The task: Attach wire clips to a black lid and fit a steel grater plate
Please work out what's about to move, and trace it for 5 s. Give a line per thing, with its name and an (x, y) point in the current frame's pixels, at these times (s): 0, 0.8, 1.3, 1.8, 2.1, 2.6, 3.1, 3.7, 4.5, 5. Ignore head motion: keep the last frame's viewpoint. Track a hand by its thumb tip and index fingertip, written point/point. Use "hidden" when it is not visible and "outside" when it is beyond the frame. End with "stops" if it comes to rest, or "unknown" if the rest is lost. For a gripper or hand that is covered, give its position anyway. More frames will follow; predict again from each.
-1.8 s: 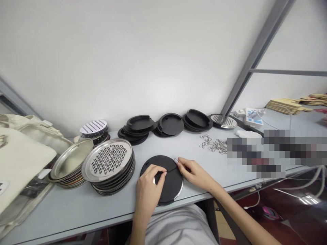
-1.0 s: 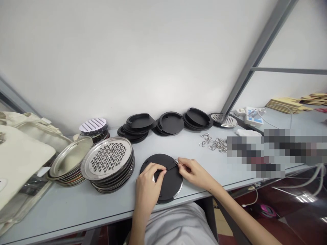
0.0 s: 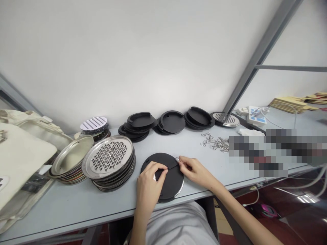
small metal wire clip: (177, 160) (178, 160) (177, 160) (178, 161) (178, 159) (178, 160) (177, 157) (183, 150) (178, 159) (177, 160)
right hand: (180, 165)/(187, 170) (180, 165)/(188, 170) (179, 163)/(187, 169) (180, 165)/(187, 171) (180, 164)/(187, 170) (180, 165)/(188, 170) (180, 161)/(183, 167) (185, 153)/(186, 157) (179, 160)/(175, 158) (179, 163)/(173, 158)

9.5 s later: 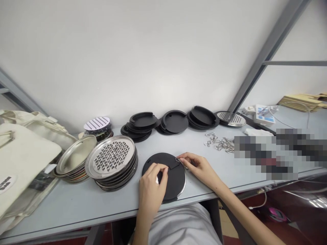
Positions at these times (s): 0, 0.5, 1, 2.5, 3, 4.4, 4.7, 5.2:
right hand: (181, 159)/(177, 161) (181, 162)/(176, 158) (181, 162)/(176, 159) (181, 164)/(174, 155) (181, 164)/(174, 156) (182, 161)/(180, 164) (182, 162)/(183, 165) (184, 159)/(183, 162)

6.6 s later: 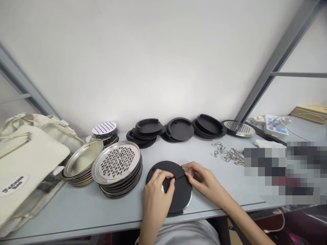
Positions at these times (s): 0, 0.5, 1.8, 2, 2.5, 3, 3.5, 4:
left hand: (170, 180)/(174, 179) (169, 180)/(174, 179) (169, 181)/(174, 180) (169, 180)/(173, 179) (169, 180)/(174, 179) (174, 179)/(175, 175) (182, 176)/(179, 174) (180, 176)/(180, 167)
right hand: (188, 173)/(183, 170) (187, 172)/(182, 169) (187, 172)/(182, 170) (187, 173)/(182, 170) (188, 172)/(180, 168) (188, 171)/(183, 171) (189, 171)/(189, 175) (187, 168)/(189, 175)

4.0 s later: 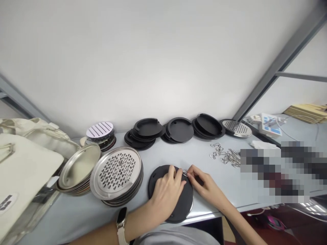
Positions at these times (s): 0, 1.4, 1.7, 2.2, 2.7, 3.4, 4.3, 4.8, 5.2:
small metal wire clip: (185, 173) (185, 175) (186, 175) (186, 175) (187, 177) (186, 176) (187, 178) (188, 177) (191, 170)
left hand: (181, 181)/(180, 171) (184, 182)/(184, 172) (185, 181)/(186, 173) (185, 182)/(185, 172) (185, 182)/(186, 173) (185, 182)/(185, 172) (185, 183)/(187, 175) (186, 184)/(187, 176) (184, 182)/(184, 177)
right hand: (188, 174)/(189, 180) (188, 177)/(193, 183) (189, 177)/(193, 183) (189, 177)/(193, 184) (190, 177)/(195, 185) (189, 178)/(195, 185) (189, 180)/(193, 187) (189, 181)/(196, 188) (194, 174)/(198, 182)

